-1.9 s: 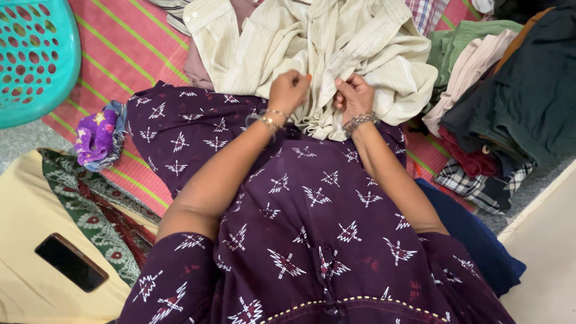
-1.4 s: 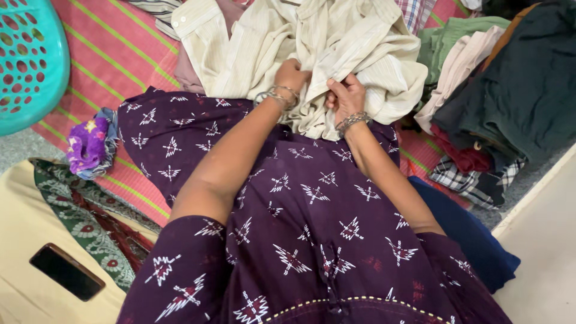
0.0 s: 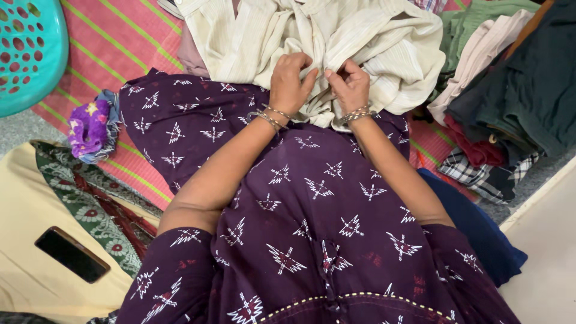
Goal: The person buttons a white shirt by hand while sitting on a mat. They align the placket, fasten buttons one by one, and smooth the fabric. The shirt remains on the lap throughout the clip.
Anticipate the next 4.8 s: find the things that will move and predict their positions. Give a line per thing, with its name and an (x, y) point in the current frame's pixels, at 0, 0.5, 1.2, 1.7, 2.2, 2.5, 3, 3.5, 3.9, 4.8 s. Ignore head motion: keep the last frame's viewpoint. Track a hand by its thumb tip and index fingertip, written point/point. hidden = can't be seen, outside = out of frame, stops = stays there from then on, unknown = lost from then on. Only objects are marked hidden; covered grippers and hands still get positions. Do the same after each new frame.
left hand: (316, 71)/(310, 63) (312, 76)/(307, 67) (316, 76)/(311, 71) (315, 76)/(313, 74) (313, 71)/(312, 70) (314, 74)/(316, 71) (319, 81)/(313, 79) (317, 81)/(310, 84) (311, 79)/(308, 82) (321, 87)/(312, 86)
right hand: (328, 71)/(330, 71) (326, 71)/(328, 71) (324, 73)/(327, 74) (324, 74)/(326, 75) (330, 74)/(326, 74) (327, 77)/(326, 72) (323, 82)/(328, 80) (320, 84)/(324, 80) (318, 84)/(322, 82) (333, 65)/(336, 64)

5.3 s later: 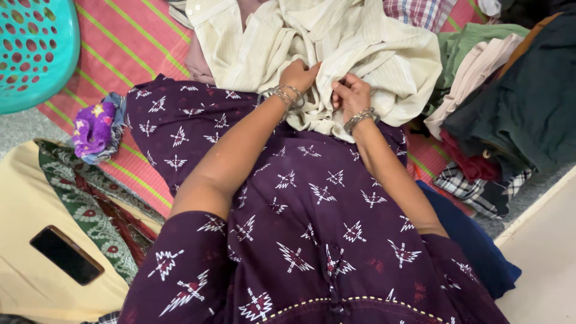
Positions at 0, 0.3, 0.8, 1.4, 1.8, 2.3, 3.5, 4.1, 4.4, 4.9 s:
left hand: (319, 65)/(306, 71) (300, 49)/(296, 47) (283, 45)/(280, 39) (312, 55)/(308, 56) (309, 57)/(311, 44) (319, 72)/(321, 61) (325, 99)/(321, 88) (300, 74)/(301, 74) (305, 71)/(299, 69) (314, 70)/(309, 62)
right hand: (333, 83)/(333, 81) (334, 84)/(334, 82) (331, 84)/(333, 85) (332, 85)/(333, 87) (347, 69)/(340, 73) (335, 76)/(337, 74) (342, 71)/(341, 73) (336, 76)/(339, 75) stops

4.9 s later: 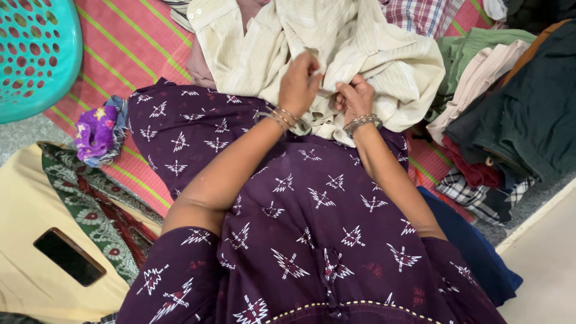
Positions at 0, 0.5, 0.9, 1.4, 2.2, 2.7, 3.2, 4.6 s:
left hand: (318, 74)/(313, 67) (321, 81)/(319, 83) (312, 79)/(308, 77) (322, 90)/(323, 86) (323, 87)/(318, 89) (311, 88)/(306, 89) (319, 102)/(316, 100) (316, 99)/(312, 103)
right hand: (339, 83)/(338, 78) (334, 85)/(334, 80) (331, 83)/(332, 81) (330, 88)/(331, 80) (329, 88)/(330, 90) (323, 106)/(325, 100) (324, 102)/(331, 101) (323, 104)/(325, 103)

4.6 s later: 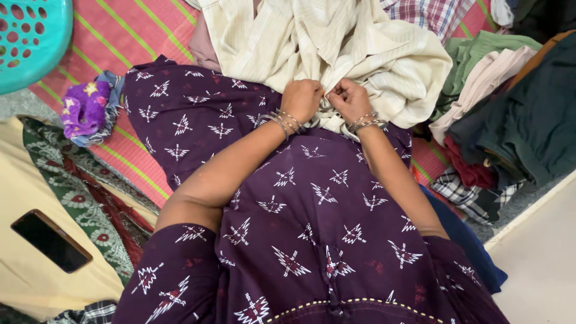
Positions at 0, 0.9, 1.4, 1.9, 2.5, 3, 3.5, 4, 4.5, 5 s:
cream striped button-up shirt: (326, 47) (326, 50) (326, 49) (326, 50) (323, 45) (324, 47) (325, 45) (325, 49) (327, 61) (326, 57)

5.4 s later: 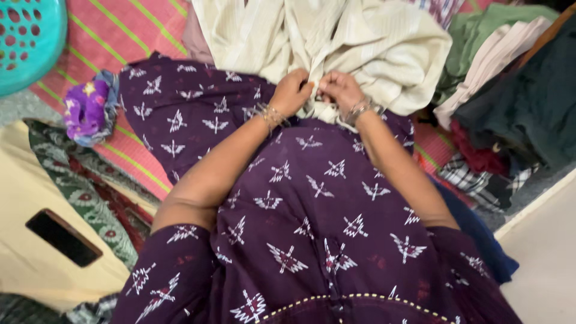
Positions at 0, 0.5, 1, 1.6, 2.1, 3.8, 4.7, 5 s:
cream striped button-up shirt: (322, 43) (328, 34) (331, 35) (326, 42) (354, 35) (360, 66) outside (335, 62)
left hand: (312, 85)/(306, 85) (324, 14)/(318, 1) (305, 1)/outside outside outside outside outside (165, 69)/(163, 73)
right hand: (321, 86)/(322, 88) (319, 89)/(319, 92) (324, 97)/(322, 93) outside unknown

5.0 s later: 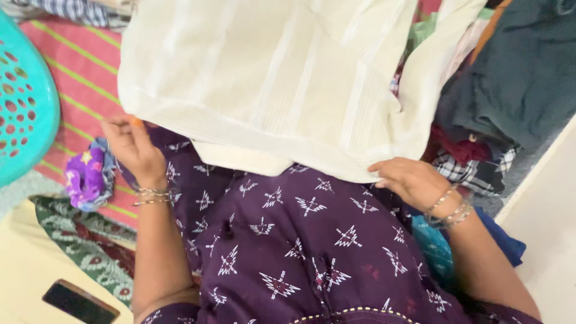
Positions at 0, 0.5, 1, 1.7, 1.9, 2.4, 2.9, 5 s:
cream striped button-up shirt: (284, 76) (282, 92) (279, 97) (281, 93) (288, 85) (292, 79) (295, 160) (301, 89)
left hand: (134, 117)/(133, 121) (163, 132)/(165, 135) (177, 144)/(175, 127) (176, 143)/(164, 125) (178, 143)/(171, 123) (167, 129)/(168, 127) (102, 182)/(105, 169) (260, 70)/(259, 62)
right hand: (381, 183)/(376, 171) (367, 181)/(361, 172) (365, 169)/(357, 165) (365, 175)/(356, 169) (378, 159)/(372, 153) (419, 139)/(418, 136) (524, 149)/(517, 146) (396, 57)/(418, 38)

